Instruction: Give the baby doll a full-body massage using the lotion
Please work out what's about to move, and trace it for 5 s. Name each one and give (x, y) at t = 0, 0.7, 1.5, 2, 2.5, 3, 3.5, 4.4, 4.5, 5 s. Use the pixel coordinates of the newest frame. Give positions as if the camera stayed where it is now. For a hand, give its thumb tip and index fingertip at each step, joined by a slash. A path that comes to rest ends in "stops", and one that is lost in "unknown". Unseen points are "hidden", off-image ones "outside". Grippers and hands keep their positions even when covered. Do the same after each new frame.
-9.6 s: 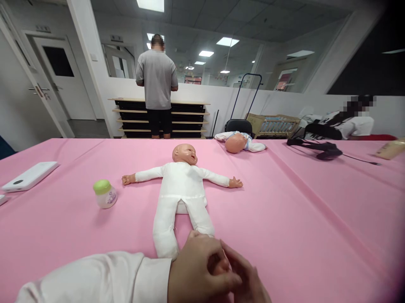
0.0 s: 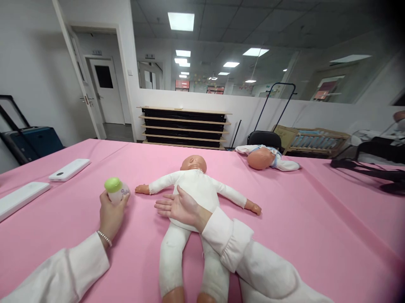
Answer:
small lotion bottle with green cap: (116, 190) (149, 204) (137, 198) stops
left hand: (129, 193)/(113, 187) (133, 207)/(152, 203) (181, 243)/(183, 205) (224, 289)/(245, 262) (208, 215)/(220, 215) (193, 207)/(200, 210) (195, 205)/(206, 203) (194, 221)/(202, 222) (200, 227)/(213, 227) (192, 215)/(201, 215)
right hand: (174, 184)/(161, 196) (170, 186)/(151, 203) (168, 183)/(138, 196) (183, 169)/(160, 176) (181, 178)/(176, 179) (200, 187)/(192, 188) (196, 182)/(187, 178) (194, 189)/(185, 192) (189, 191)/(178, 192) (196, 188)/(188, 191)

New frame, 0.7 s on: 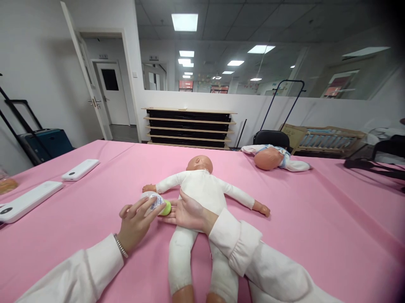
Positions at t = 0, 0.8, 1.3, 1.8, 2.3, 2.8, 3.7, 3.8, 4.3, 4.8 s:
small lotion bottle with green cap: (157, 204) (145, 197) stops
left hand: (142, 206)/(161, 203) (190, 242)/(191, 205) (235, 290)/(257, 264) (216, 216)/(228, 216) (201, 208)/(208, 211) (203, 205)/(213, 204) (202, 222)/(210, 223) (208, 228)/(221, 227) (200, 215)/(209, 215) (198, 204)/(206, 205)
right hand: (177, 186)/(159, 202) (176, 183)/(147, 195) (192, 170)/(169, 176) (188, 179)/(183, 179) (207, 188)/(199, 188) (203, 183)/(194, 178) (201, 190)/(192, 193) (196, 192)/(185, 193) (203, 188)/(195, 192) (206, 184)/(195, 178)

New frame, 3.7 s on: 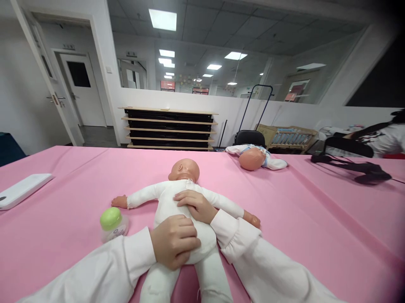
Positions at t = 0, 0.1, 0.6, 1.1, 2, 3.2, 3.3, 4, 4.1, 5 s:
left hand: (191, 250)/(200, 249) (198, 258)/(214, 254) (188, 241)/(199, 240) (185, 225)/(194, 224) (182, 202)/(189, 195) (191, 208)/(189, 188) (190, 193)/(186, 176) (167, 190)/(163, 182) (163, 190)/(160, 183) (155, 198)/(155, 187)
right hand: (188, 203)/(176, 209) (182, 207)/(168, 209) (189, 201)/(181, 207) (193, 194)/(180, 189) (187, 193)/(179, 182) (193, 198)/(193, 183) (190, 189)/(194, 177) (194, 192)/(202, 183) (202, 193)/(209, 185) (212, 202)/(212, 187)

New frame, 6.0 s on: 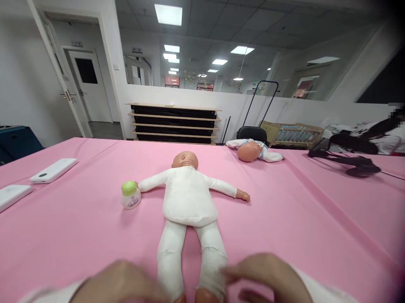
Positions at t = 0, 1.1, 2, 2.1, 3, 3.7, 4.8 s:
baby doll with white cloth body: (189, 205) (189, 202) (190, 202) (189, 202) (190, 203) (190, 201) (190, 197)

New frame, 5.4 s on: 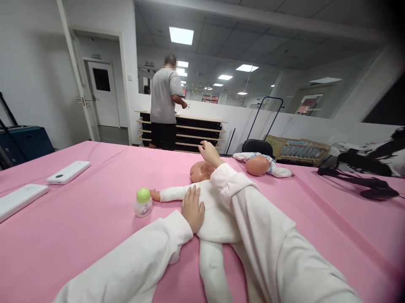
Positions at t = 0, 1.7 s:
left hand: (200, 202)/(199, 188) (199, 183)/(198, 185)
right hand: (200, 147)/(201, 145) (218, 163)/(204, 168)

